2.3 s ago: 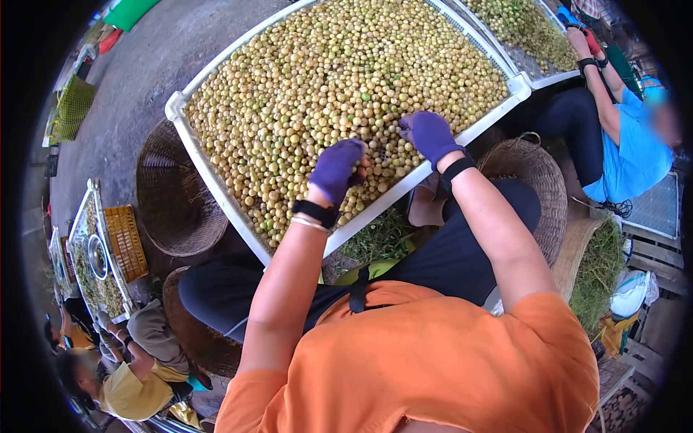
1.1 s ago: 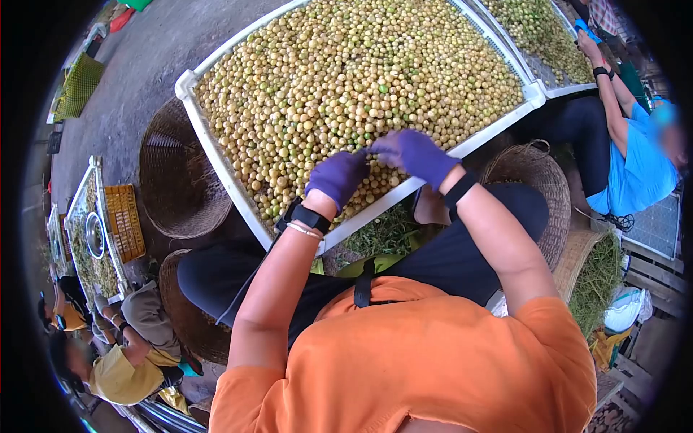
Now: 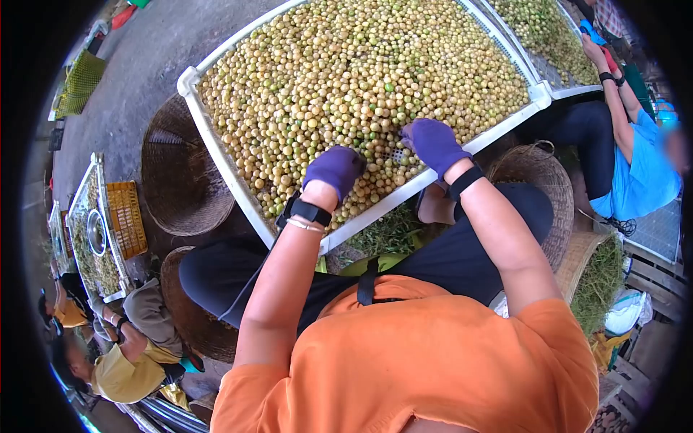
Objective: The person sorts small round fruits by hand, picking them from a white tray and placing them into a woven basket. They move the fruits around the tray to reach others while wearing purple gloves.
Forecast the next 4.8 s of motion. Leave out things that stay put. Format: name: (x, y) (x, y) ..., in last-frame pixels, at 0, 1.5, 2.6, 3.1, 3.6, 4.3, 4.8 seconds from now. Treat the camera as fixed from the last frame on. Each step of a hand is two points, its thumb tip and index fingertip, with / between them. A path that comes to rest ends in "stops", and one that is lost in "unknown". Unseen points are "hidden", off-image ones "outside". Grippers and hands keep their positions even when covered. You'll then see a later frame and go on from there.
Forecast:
left hand: (360, 160)/(352, 161) (357, 140)/(357, 139) (358, 152)/(353, 153) (315, 143)/(328, 140) (355, 166)/(352, 167) (353, 170)/(349, 171) (351, 171)/(351, 172)
right hand: (409, 139)/(411, 139) (396, 110)/(394, 114) (412, 109)/(410, 119) (395, 151)/(393, 146) (420, 103)/(412, 111) (401, 118)/(399, 127) (371, 154)/(361, 139)

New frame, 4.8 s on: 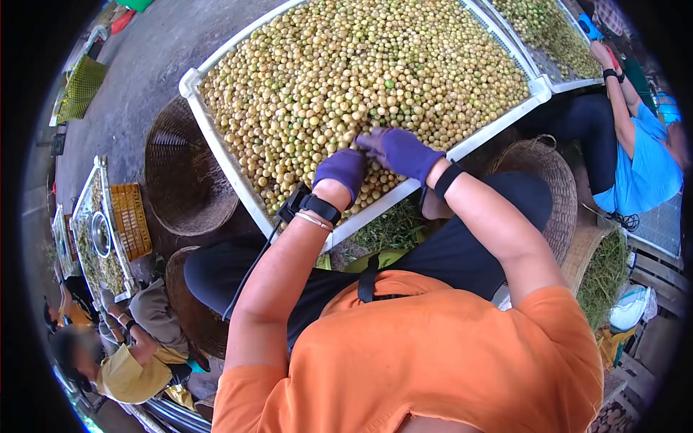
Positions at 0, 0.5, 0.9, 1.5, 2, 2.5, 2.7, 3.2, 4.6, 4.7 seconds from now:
left hand: (354, 168)/(354, 169) (350, 170)/(349, 170) (333, 147)/(338, 148) (345, 147)/(343, 150) (360, 132)/(358, 132) (358, 120)/(363, 131) (360, 124)/(366, 135) (401, 218)/(397, 216) (354, 140)/(348, 147) (352, 138)/(347, 144)
right hand: (373, 149)/(362, 135) (380, 127)/(386, 123) (377, 129)/(385, 123) (379, 121)/(384, 122) (366, 112)/(368, 103) (370, 138)/(371, 125) (370, 133)/(375, 135) (408, 101)/(405, 98) (385, 121)/(390, 116) (383, 129)/(387, 121)

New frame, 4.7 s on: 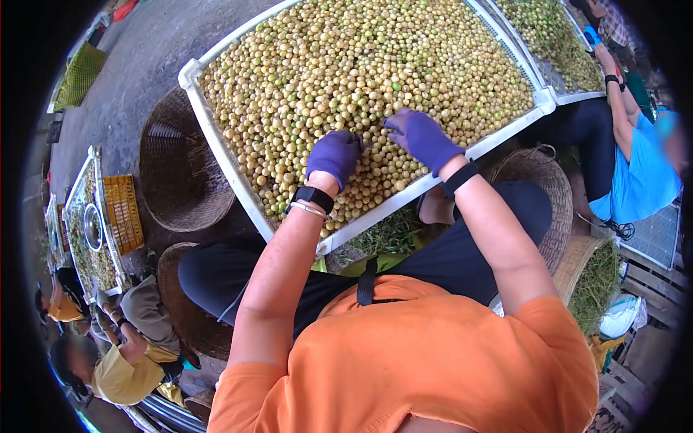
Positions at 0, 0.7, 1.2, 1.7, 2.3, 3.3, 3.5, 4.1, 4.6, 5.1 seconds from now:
handful of green fruits: hidden hidden hidden hidden hidden (358, 145) (397, 144) (530, 155) hidden hidden
left hand: (357, 140)/(351, 146) (339, 130)/(336, 119) (367, 131)/(365, 133) (342, 135)/(336, 135) (342, 159)/(340, 158) (343, 126)/(357, 128) (393, 141)/(402, 137) (396, 135)/(406, 118) (367, 133)/(371, 120) (369, 134)/(374, 132)
right hand: (388, 133)/(393, 125) (384, 139)/(386, 129) (410, 140)/(412, 133) (399, 135)/(404, 131) (396, 132)/(399, 130) (395, 121)/(389, 133) (404, 132)/(396, 130) (546, 149)/(530, 141) (573, 218)/(575, 213) (401, 138)/(399, 115)

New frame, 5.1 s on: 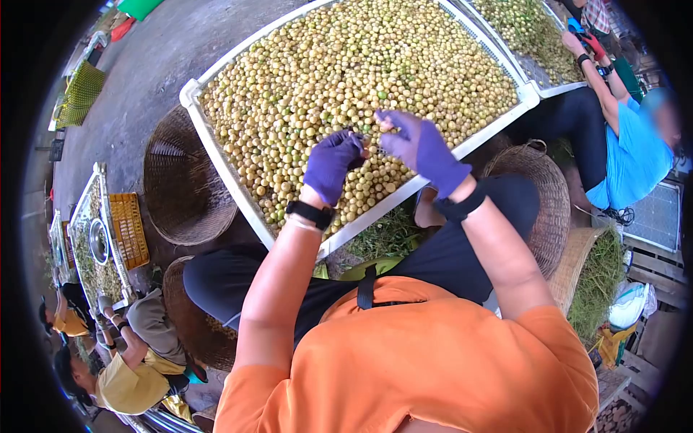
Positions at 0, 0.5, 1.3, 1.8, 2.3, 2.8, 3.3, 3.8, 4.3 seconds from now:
left hand: (356, 139)/(361, 138) (356, 180)/(362, 178) (299, 163)/(298, 150) (302, 169)/(300, 163) (318, 156)/(317, 155) (312, 149)/(309, 139) (312, 151)/(307, 148) (324, 151)/(323, 152) (277, 138)/(283, 143)
right hand: (384, 139)/(381, 118) (553, 238)/(554, 229) (417, 108)/(408, 96) (333, 144)/(331, 137) (347, 134)/(345, 129) (354, 120)/(356, 117) (354, 124)/(359, 119) (360, 130)/(361, 130) (355, 141)/(357, 139)

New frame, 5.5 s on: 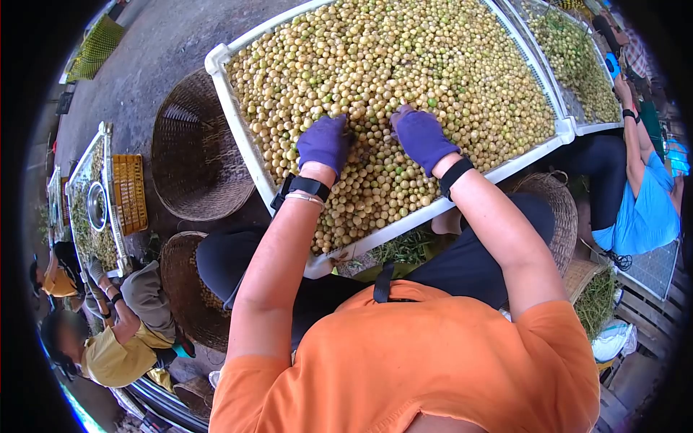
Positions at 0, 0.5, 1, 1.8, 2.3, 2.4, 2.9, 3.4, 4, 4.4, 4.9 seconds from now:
left hand: (349, 133)/(341, 122) (337, 112)/(345, 118) (367, 132)/(358, 131) (390, 115)/(393, 117) (379, 129)/(384, 134) (381, 122)/(387, 124) (400, 125)/(394, 127) (388, 114)/(393, 117) (412, 131)/(413, 139) (437, 147)/(425, 147) (413, 150)/(412, 149)
right hand: (402, 126)/(399, 124) (402, 112)/(400, 117) (392, 177)/(397, 167) (435, 142)/(439, 142) (418, 145)/(419, 142) (416, 143)/(416, 140) (413, 147)/(413, 146) (416, 147)/(416, 146) (466, 112)/(462, 123) (453, 146)/(457, 144) (488, 108)/(478, 108)

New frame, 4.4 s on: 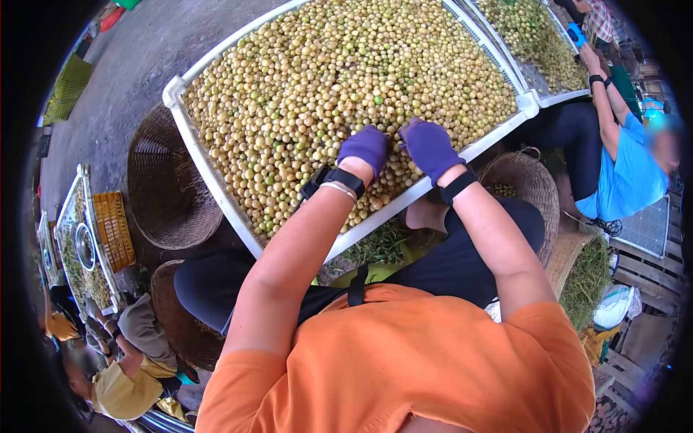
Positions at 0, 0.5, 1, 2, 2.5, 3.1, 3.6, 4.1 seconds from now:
small bunch of green fruits: hidden hidden hidden hidden (369, 148) (362, 190) hidden hidden
left hand: (388, 144)/(377, 146) (365, 151)/(365, 150) (355, 155)/(349, 153) (354, 105)/(347, 96) (367, 127)/(378, 130) (362, 167)/(367, 170) (268, 142)/(274, 149) (291, 164)/(290, 164)
right hand: (405, 140)/(410, 138) (432, 95)/(423, 97) (394, 156)/(390, 147) (401, 90)/(405, 100) (391, 136)/(390, 127) (524, 331)/(518, 339) (535, 156)/(523, 147) (324, 156)/(320, 149)

